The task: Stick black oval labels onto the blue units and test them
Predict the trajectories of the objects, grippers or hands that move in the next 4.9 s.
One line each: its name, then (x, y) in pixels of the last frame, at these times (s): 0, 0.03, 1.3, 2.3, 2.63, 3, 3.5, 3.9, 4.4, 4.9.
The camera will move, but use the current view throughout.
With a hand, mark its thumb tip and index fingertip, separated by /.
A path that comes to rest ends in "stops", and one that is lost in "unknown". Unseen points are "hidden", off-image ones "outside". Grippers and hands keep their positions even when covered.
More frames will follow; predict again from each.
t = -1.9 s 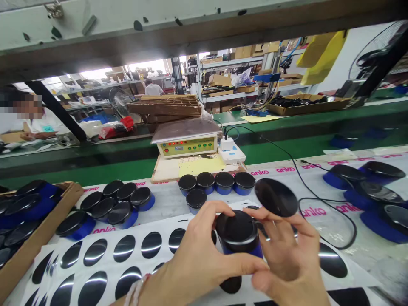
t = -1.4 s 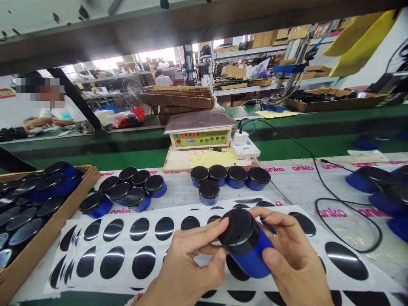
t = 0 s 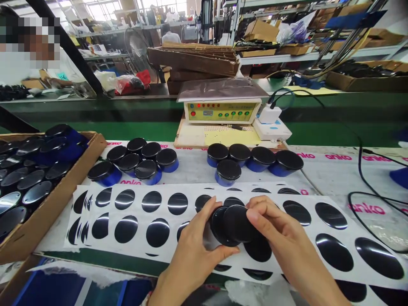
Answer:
blue unit with black top: (222, 226) (222, 227) (233, 240) stops
black oval label: (240, 224) (238, 224) (275, 171) (251, 183) (278, 195) (242, 234) (272, 229) (239, 236) (233, 238) (232, 237)
left hand: (231, 247)/(214, 197) (231, 247)/(214, 197) (235, 257)/(233, 208) (235, 260)/(217, 197) (238, 259)/(238, 212) (241, 260)/(224, 200) (242, 258)/(240, 215) (243, 261)/(230, 215) (242, 257)/(231, 215) (242, 255)/(230, 214)
right hand: (249, 211)/(251, 229) (251, 208)/(252, 225) (258, 194)/(276, 179) (242, 219)/(258, 195) (291, 202)/(289, 201) (255, 220)/(253, 236) (284, 214)/(277, 223) (251, 218)/(253, 238) (246, 222)/(248, 240) (247, 228)/(247, 238)

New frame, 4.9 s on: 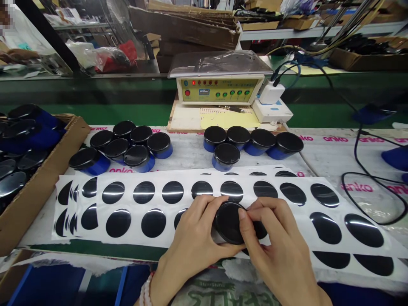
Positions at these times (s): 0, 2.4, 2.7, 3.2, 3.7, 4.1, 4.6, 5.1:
blue unit with black top: (230, 223) (48, 193) stops
blue unit with black top: (215, 138) (215, 138) (215, 138) (215, 141) (237, 139) (209, 139) (155, 131) (156, 131)
blue unit with black top: (261, 141) (261, 141) (261, 141) (260, 147) (264, 144) (270, 140) (270, 140) (265, 145)
left hand: (240, 237)/(228, 199) (116, 177)/(112, 156) (200, 168)/(210, 151) (218, 153)/(226, 128) (245, 157)/(240, 100) (212, 154)/(207, 102) (112, 129)/(115, 125) (216, 137)/(216, 132)
right hand: (246, 211)/(247, 221) (220, 167)/(217, 146) (244, 163)/(237, 148) (255, 152)/(248, 133) (243, 136)/(230, 114) (203, 131)/(199, 119) (160, 133)/(155, 114) (256, 151)/(253, 132)

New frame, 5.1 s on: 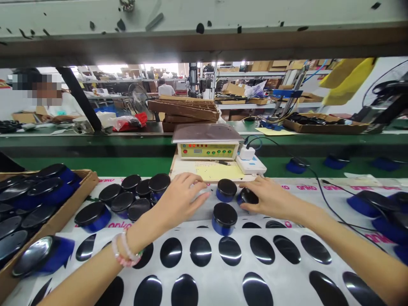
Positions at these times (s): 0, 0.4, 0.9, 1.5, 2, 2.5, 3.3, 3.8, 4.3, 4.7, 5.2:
blue unit with black top: (226, 190) (226, 190) (225, 187) (213, 207) (188, 233) (159, 241) (179, 263) (206, 277) (204, 275) stops
black oval label: hidden hidden hidden hidden hidden (185, 295) (233, 297) (209, 273) (206, 274) stops
blue unit with black top: (248, 198) (243, 181) (244, 201) stops
left hand: (208, 194)/(208, 189) (218, 212)/(219, 210) (231, 197)/(231, 178) (200, 221)/(214, 193) (191, 260)/(191, 217) (165, 246)/(148, 228) (188, 272)/(171, 236) (216, 305)/(195, 240) (216, 303)/(199, 245) (216, 301)/(198, 244) (215, 296)/(200, 241)
right hand: (243, 203)/(238, 185) (239, 185)/(232, 174) (261, 195)/(251, 184) (210, 221)/(196, 181) (189, 255)/(180, 202) outside/(183, 282) (240, 292)/(250, 295) (219, 257)/(226, 275) (214, 258)/(222, 275) (213, 259)/(221, 276) (213, 259)/(226, 279)

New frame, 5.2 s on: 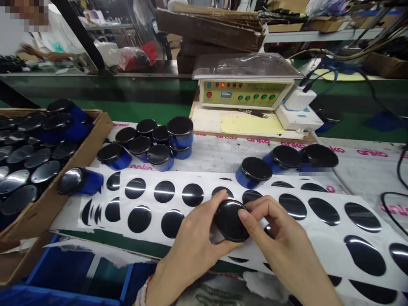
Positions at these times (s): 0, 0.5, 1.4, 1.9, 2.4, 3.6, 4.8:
blue unit with black top: (231, 220) (118, 194) (49, 180) stops
black oval label: (233, 219) (114, 193) hidden hidden hidden hidden hidden
blue unit with black top: (318, 158) (318, 158) (318, 158) (318, 158) (347, 146) (148, 134) (148, 134)
blue unit with black top: (254, 173) (249, 173) (247, 153) (257, 146) (257, 146) (254, 148) (280, 145)
left hand: (241, 238)/(230, 192) (134, 201)/(114, 177) (132, 159)/(108, 136) unknown
right hand: (246, 211)/(256, 228) (249, 190)/(244, 165) (244, 159)/(240, 141) (275, 150)/(267, 129) (345, 153)/(335, 130) (248, 163)/(243, 137) (321, 108)/(332, 97)

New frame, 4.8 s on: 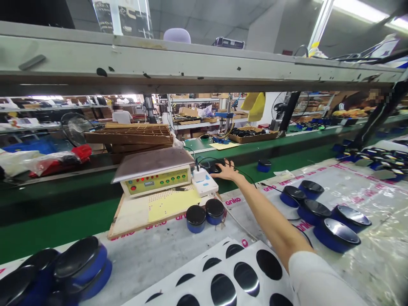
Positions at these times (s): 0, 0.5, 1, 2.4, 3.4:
blue unit with black top: (81, 261) (81, 261) (81, 261) (136, 229) (140, 229)
blue unit with black top: (35, 270) (35, 270) (35, 270) (114, 254) (116, 251)
blue unit with black top: (91, 281) (91, 281) (91, 281) (139, 249) (137, 251)
blue unit with black top: outside outside outside (105, 282) (106, 277)
blue unit with black top: (50, 277) (50, 277) (50, 277) (50, 277) (69, 265)
right hand: (217, 174)/(219, 166) (230, 178)/(237, 179) unknown

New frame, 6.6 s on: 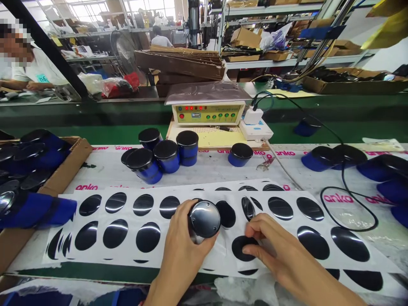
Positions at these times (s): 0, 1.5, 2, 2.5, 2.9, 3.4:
blue unit with black top: (240, 155) (240, 155) (237, 180) (212, 223) (210, 229) (215, 226)
blue unit with black top: (204, 221) (190, 170) stops
black oval label: (244, 248) (314, 123) (236, 124) (251, 220) (218, 221) (234, 210)
left hand: (209, 227)/(197, 203) (187, 181)/(187, 170) (211, 228)/(201, 188) (208, 235)/(207, 203) (214, 236)/(208, 203) (208, 236)/(222, 216)
right hand: (250, 241)/(248, 241) (312, 174)/(314, 145) (234, 173)/(244, 135) (262, 207)/(266, 215) (225, 202)/(223, 212) (241, 196)/(234, 201)

